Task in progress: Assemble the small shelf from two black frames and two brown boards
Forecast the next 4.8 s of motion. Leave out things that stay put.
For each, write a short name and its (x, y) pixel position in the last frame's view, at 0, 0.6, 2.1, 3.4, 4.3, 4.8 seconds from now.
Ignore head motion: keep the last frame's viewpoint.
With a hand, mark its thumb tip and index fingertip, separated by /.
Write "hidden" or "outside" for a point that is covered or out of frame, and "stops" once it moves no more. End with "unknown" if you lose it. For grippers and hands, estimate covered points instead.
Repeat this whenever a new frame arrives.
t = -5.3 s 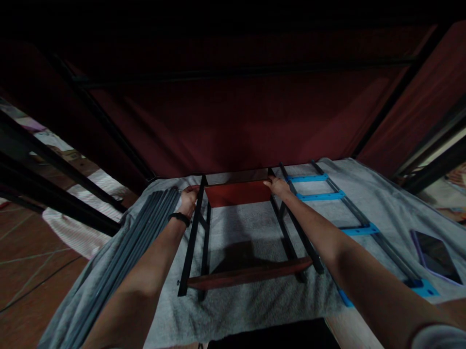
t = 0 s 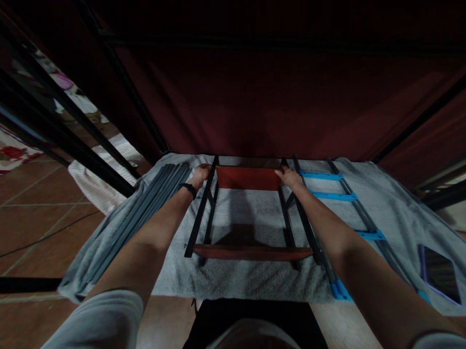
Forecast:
small metal screw: hidden (194, 197) (282, 190) (293, 173) (287, 169) (287, 172)
left hand: (212, 168)/(213, 168) (190, 200)/(194, 196) (283, 192)/(282, 194) (282, 169)/(282, 168) stops
right hand: (276, 171)/(281, 167) (274, 170)/(286, 161) (284, 189)/(281, 189) (295, 168)/(298, 169) (290, 165)/(290, 165) (290, 168)/(286, 169)

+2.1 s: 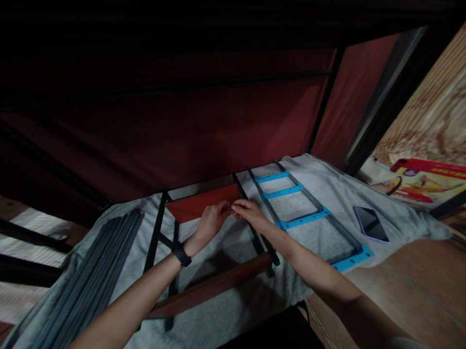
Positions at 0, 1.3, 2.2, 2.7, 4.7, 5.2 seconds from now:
small metal screw: (231, 207) (244, 186) stops
left hand: (232, 209)/(233, 211) (234, 185)/(235, 184) (234, 185)/(235, 184) (233, 186)/(235, 184) (236, 186)/(237, 179) (235, 186)/(237, 179)
right hand: (230, 207)/(230, 207) (244, 181)/(247, 181) (240, 179)/(241, 179) (242, 182)/(239, 183) stops

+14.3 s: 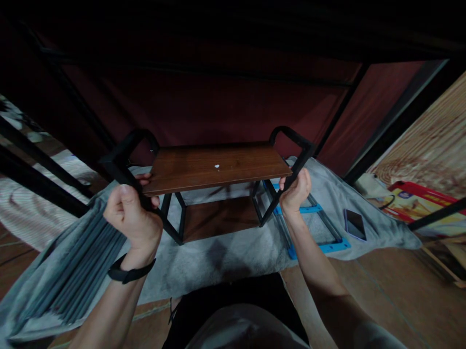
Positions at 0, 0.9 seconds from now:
left hand: (132, 187)/(148, 189) (143, 190)/(153, 184)

